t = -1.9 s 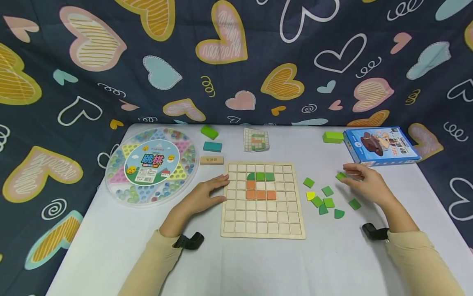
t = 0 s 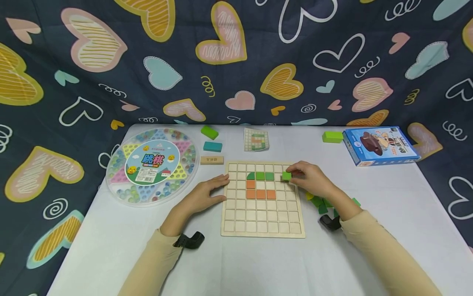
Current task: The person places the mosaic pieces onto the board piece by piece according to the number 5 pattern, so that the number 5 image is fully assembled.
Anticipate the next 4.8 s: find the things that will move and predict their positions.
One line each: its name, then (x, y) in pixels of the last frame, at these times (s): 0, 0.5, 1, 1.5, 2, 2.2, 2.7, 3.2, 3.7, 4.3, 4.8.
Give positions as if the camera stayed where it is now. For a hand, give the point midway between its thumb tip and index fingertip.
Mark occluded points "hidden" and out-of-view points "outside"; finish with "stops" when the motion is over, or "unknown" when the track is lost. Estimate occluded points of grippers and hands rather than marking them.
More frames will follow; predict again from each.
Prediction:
yellow quarter-circle tile: (309, 197) (309, 197) (309, 197) (309, 197) (309, 197) (310, 195) (307, 193) (307, 189) (293, 192) (283, 194) (280, 194)
right hand: (285, 175) (277, 176) (277, 176) (294, 181) (306, 193) (304, 196) (303, 194) (307, 187) (291, 190) (278, 192) (276, 192)

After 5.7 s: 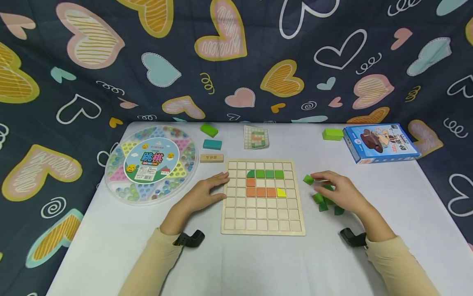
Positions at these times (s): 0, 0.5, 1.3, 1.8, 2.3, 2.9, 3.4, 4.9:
medium green square tile: (328, 187) (328, 187) (315, 188) (289, 202) (283, 203) stops
light green square tile: (308, 179) (308, 179) (308, 179) (308, 179) (308, 179) (308, 179) (308, 179) (289, 211)
right hand: (310, 182) (325, 185) (313, 190) (287, 204) (280, 204) (290, 194) (307, 178) (287, 211)

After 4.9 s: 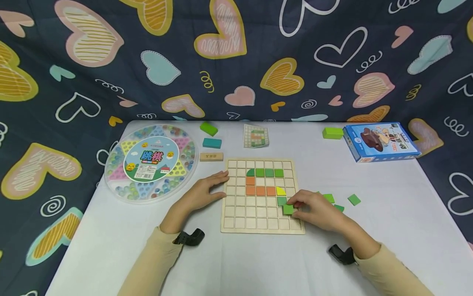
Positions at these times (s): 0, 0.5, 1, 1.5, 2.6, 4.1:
dark green quarter-circle tile: (339, 208) (339, 208) (339, 208) (339, 208) (339, 208) (291, 222)
right hand: (287, 210) (281, 214) (281, 213) (291, 208) (335, 209) (286, 224)

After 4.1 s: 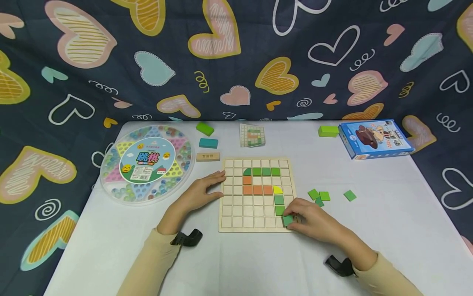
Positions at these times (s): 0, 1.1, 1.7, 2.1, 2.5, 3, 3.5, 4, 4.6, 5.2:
medium green square tile: (350, 196) (350, 196) (350, 196) (350, 196) (350, 196) (350, 196) (348, 195) (316, 200) (276, 221) (270, 222)
right hand: (283, 222) (276, 223) (279, 219) (302, 205) (333, 193) (347, 196) (345, 194) (313, 202) (273, 223) (266, 223)

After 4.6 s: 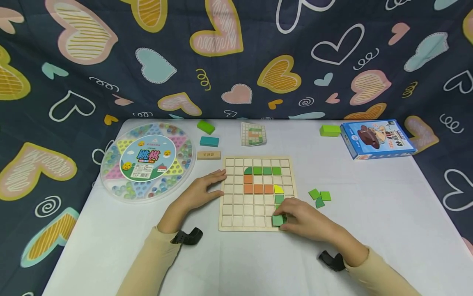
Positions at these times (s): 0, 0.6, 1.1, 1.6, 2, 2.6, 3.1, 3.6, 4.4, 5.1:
light green square tile: (325, 196) (325, 196) (325, 196) (325, 196) (325, 196) (326, 195) (323, 194) (295, 206) (261, 220) (260, 221)
right hand: (274, 222) (267, 222) (267, 222) (291, 205) (322, 195) (324, 196) (321, 196) (294, 208) (258, 222) (258, 220)

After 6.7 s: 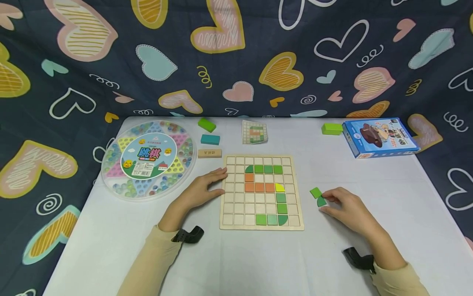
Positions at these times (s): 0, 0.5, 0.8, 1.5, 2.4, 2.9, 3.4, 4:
dark green quarter-circle tile: (321, 202) (321, 202) (321, 201) (319, 198) (265, 217) (252, 219) stops
right hand: (319, 202) (318, 202) (318, 202) (317, 199) (264, 220) (249, 222) (247, 221) (253, 214)

